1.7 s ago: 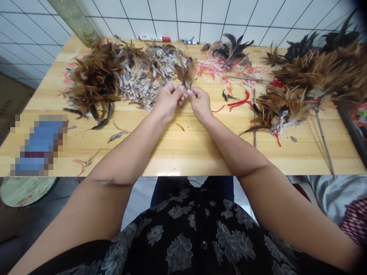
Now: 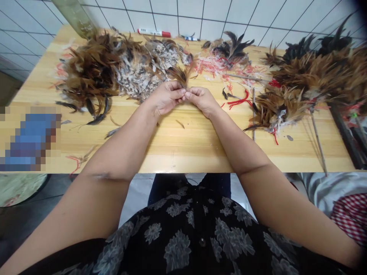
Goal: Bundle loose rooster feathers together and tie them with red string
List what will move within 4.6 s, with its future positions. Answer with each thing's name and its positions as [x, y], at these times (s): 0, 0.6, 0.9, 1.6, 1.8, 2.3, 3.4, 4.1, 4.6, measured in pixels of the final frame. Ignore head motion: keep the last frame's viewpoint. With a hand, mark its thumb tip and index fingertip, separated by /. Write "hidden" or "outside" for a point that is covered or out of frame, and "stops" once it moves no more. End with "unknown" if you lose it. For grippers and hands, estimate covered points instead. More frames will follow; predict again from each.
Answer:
small bunch of brown rooster feathers: [183, 79] [189, 73] [204, 64] [202, 65] [197, 67] [195, 70] [193, 70] [195, 71] [190, 74]
left hand: [193, 90]/[181, 90] [193, 88]/[183, 86] [182, 100]/[181, 98] [145, 105]/[147, 106] [140, 104]/[140, 106] [150, 102]/[148, 104] [185, 91]/[187, 92] [190, 102]/[185, 100] [186, 92]/[184, 92]
right hand: [171, 92]/[183, 99] [178, 79]/[189, 93] [189, 73]/[199, 86] [191, 74]/[200, 85] [188, 76]/[197, 87] [186, 77]/[194, 91] [180, 77]/[193, 93] [182, 78]/[192, 92] [181, 87]/[191, 97]

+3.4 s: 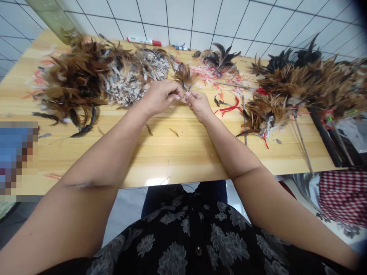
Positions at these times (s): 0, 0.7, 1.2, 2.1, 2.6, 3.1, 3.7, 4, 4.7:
left hand: [178, 99]/[180, 100] [183, 111]/[178, 108] [179, 100]/[177, 100] [174, 102]/[177, 99] [175, 103]/[178, 100] [177, 100]/[179, 98] [178, 102]/[178, 97] [179, 99]/[176, 93] unknown
right hand: [172, 85]/[186, 100] [175, 86]/[185, 100] [173, 95]/[184, 104] [177, 94]/[180, 104] [176, 97]/[181, 105] unknown

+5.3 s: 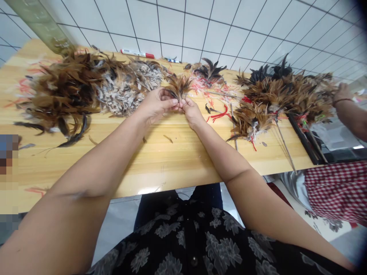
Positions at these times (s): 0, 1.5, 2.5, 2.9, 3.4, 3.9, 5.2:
small bunch of brown rooster feathers: [179, 87] [174, 90] [166, 90] [164, 88] [169, 92] [169, 92] [155, 104]
left hand: [184, 104]/[172, 95] [178, 104]/[174, 104] [176, 95]/[170, 100] [177, 97]/[169, 100] [178, 105]/[169, 105] [175, 105]/[170, 111] [167, 114]/[164, 119]
right hand: [172, 97]/[178, 104] [176, 107]/[172, 106] [170, 105]/[170, 109] [171, 95]/[175, 100] [176, 94]/[179, 104] [172, 103]/[172, 106] [161, 112]/[163, 117]

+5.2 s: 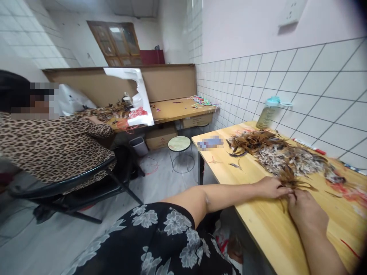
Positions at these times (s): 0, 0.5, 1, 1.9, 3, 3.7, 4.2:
small bunch of brown rooster feathers: [288, 180] [284, 176] [285, 175] [282, 173] [291, 169] [291, 173] [293, 179]
left hand: [293, 195]/[285, 194] [289, 188]/[277, 194] [289, 187]/[282, 194] [286, 184]/[283, 189] [300, 180]/[291, 179] [303, 189]/[294, 185] [303, 198]/[287, 189]
right hand: [290, 188]/[284, 193] [288, 188]/[287, 192] [285, 192]/[287, 189] [282, 188]/[279, 193] [291, 176]/[301, 186] [282, 177]/[293, 186] [290, 179]/[293, 187]

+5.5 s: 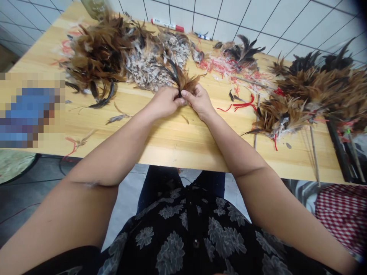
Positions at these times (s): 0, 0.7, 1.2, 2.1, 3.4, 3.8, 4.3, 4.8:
small bunch of brown rooster feathers: [183, 81] [192, 76] [187, 78] [192, 81] [192, 77] stops
left hand: [182, 104]/[174, 100] [193, 91]/[186, 91] [190, 91]/[180, 91] [191, 98]/[182, 96] [191, 97]/[186, 95] [189, 93]/[186, 93] [190, 96]/[188, 94] [187, 95]/[190, 91]
right hand: [173, 86]/[181, 88] [175, 76]/[180, 85] [173, 79]/[182, 89] [177, 85]/[183, 95] [173, 80]/[182, 91] [178, 79]/[183, 89] [176, 79]/[183, 91] [173, 80]/[184, 91]

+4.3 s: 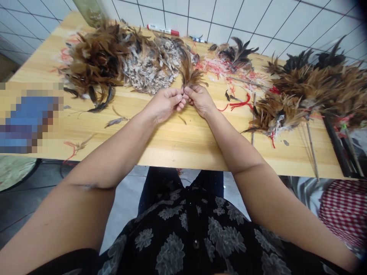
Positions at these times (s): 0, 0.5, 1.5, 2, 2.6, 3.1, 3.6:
small bunch of brown rooster feathers: [189, 76] [187, 77] [186, 76] [186, 77] [181, 77] [179, 80] [173, 81]
right hand: [172, 81]/[180, 93] [169, 82]/[181, 93] [179, 84]/[181, 93] [174, 85]/[184, 96] [170, 88]/[184, 97] [173, 92]/[183, 100] [170, 91]/[180, 102]

